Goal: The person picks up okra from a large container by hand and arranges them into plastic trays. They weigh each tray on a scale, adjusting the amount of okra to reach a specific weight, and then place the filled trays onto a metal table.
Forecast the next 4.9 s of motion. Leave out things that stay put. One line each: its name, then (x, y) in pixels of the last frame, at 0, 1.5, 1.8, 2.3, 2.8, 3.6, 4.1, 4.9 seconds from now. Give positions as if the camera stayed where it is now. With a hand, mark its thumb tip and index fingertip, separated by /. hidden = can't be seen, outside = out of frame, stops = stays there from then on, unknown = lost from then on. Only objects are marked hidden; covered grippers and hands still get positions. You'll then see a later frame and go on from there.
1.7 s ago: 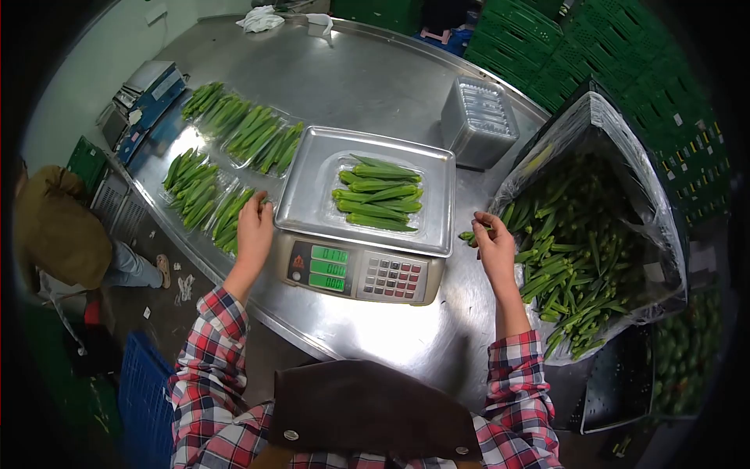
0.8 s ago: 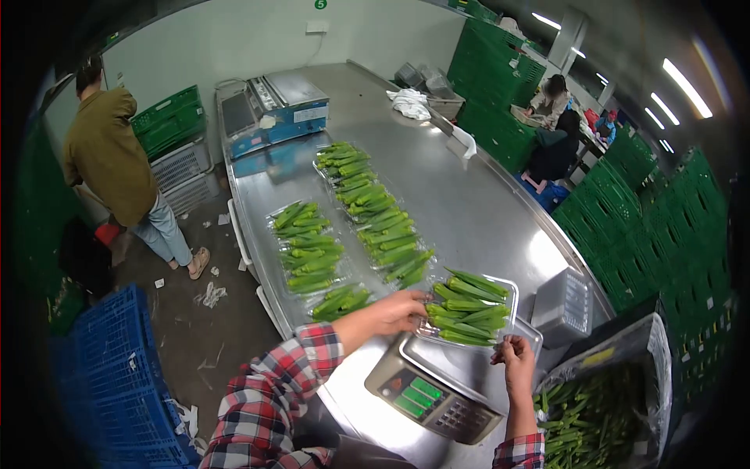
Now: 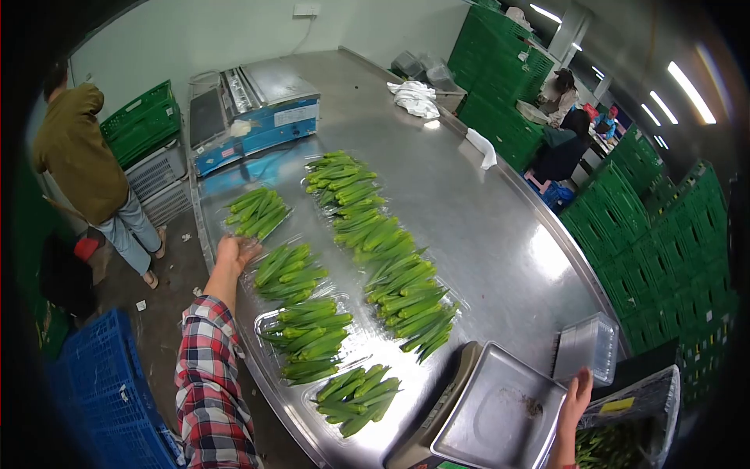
clear plastic tray of okra: (257, 215) hidden hidden hidden hidden hidden hidden (279, 242)
left hand: (242, 237)/(239, 232) outside outside outside outside/(578, 463) outside/(576, 467) outside outside
right hand: (576, 378)/(586, 367) outside outside outside outside outside outside outside

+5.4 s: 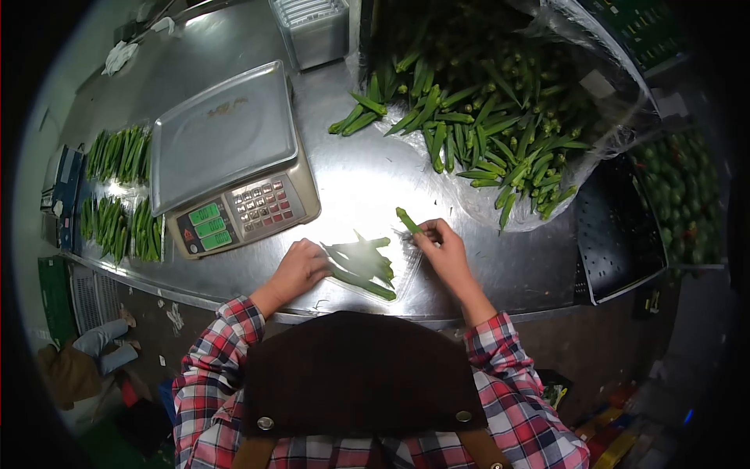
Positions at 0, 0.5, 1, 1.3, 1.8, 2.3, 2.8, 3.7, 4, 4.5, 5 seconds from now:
clear plastic tray: (366, 267) (366, 267) (366, 267) (366, 267) (366, 267) (366, 267) (356, 257) (233, 135) (233, 135) (233, 135) (241, 129)
small bunch of okra: (352, 122) (352, 122) (352, 122) (363, 118) (367, 130) (361, 243) hidden hidden hidden hidden hidden
handful of okra: hidden hidden (399, 132) (403, 134) (442, 221) (388, 253) hidden hidden hidden hidden hidden
long okra pod: hidden hidden hidden hidden hidden (331, 296) (331, 296) (331, 296) (328, 297) (331, 288) (353, 257)
left hand: (328, 276)/(326, 268) (291, 329)/(292, 319) (322, 259)/(326, 233) (355, 138)/(348, 110) (356, 143)/(358, 120) (341, 263)/(367, 232) (313, 275)/(301, 241) (186, 181)/(176, 158) (195, 254)/(183, 240) (174, 256)/(165, 244) (231, 152)/(219, 109)
right hand: (413, 237)/(416, 232) (432, 155)/(452, 147) (412, 144)/(411, 129) (410, 135)/(404, 124) (434, 230)/(439, 206) (418, 256)/(428, 236) (403, 282)/(407, 279) (300, 135)/(308, 131) (339, 303)/(334, 295) (331, 302)/(335, 289) (268, 103)/(260, 90)

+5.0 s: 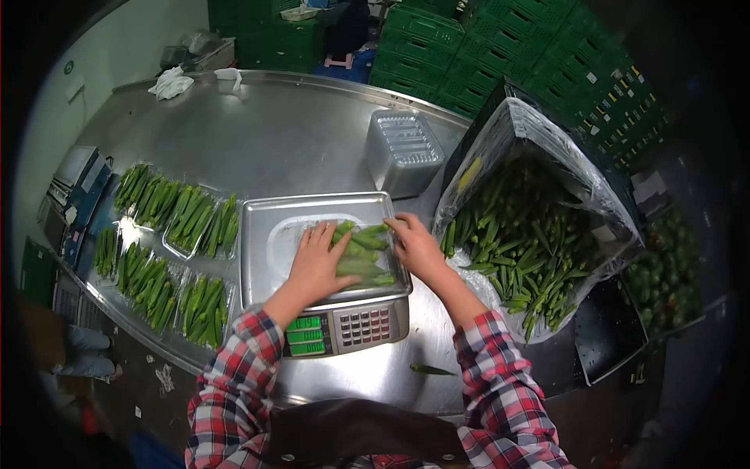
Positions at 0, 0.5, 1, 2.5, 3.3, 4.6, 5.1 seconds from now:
clear plastic tray: (357, 254) (346, 258) (346, 258) (115, 258) (108, 245) hidden hidden
clear plastic tray: hidden hidden hidden hidden (365, 177) (448, 363) (448, 363)
single okra pod: (451, 285) (451, 285) (451, 285) (451, 285) (451, 285) (444, 284) (460, 366)
short okra pod: (377, 230) (444, 267) hidden hidden hidden hidden hidden
left hand: (357, 278)/(347, 232) (314, 245)/(300, 219) (246, 246)/(243, 238) (102, 284)/(103, 290) (125, 303)/(114, 286) (439, 398)/(453, 387) (456, 383)/(462, 367)
right hand: (397, 243)/(391, 228) (457, 273)/(461, 257) (429, 263)/(428, 254) (380, 154)/(385, 143) (394, 214)/(387, 207) (454, 288)/(454, 280) (467, 371)/(470, 358)

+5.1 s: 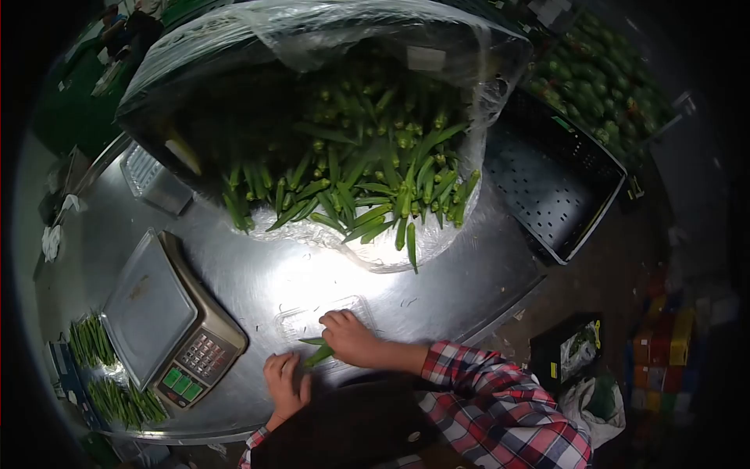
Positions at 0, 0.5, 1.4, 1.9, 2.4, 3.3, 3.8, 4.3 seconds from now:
few okra pods: hidden hidden hidden hidden (440, 177) (568, 192) hidden hidden
handful of okra: hidden hidden hidden hidden hidden hidden (400, 233) (368, 239)
handful of okra: hidden hidden hidden hidden hidden hidden (438, 219) (427, 200)
left hand: (313, 376)/(302, 360) (319, 345)/(312, 324) (303, 156)/(285, 127) (336, 218)/(337, 188) (324, 278)/(323, 263) (328, 282)/(328, 271) (409, 266)/(399, 232) (367, 266)/(368, 236)
right hand: (332, 351)/(325, 334) (438, 177)/(450, 159) (378, 143)/(381, 112) (400, 208)/(388, 183) (434, 190)/(438, 179) (554, 189)/(556, 188) (437, 224)/(444, 216) (422, 211)/(426, 198)

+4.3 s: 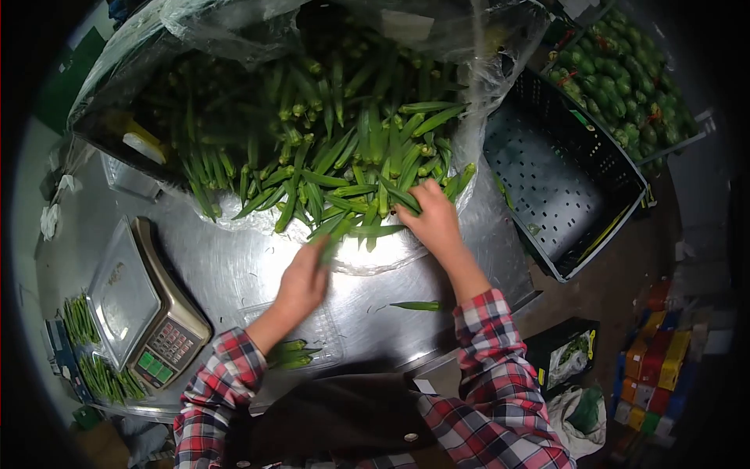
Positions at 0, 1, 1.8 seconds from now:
handful of okra: (329, 240) (251, 330) (288, 354)
handful of okra: (404, 197) (297, 313) (280, 326)
left hand: (326, 270)/(328, 236) (257, 341)/(250, 318) (281, 363)/(290, 344)
right hand: (398, 210)/(404, 195) (311, 327)/(311, 308) (411, 308)/(409, 295)

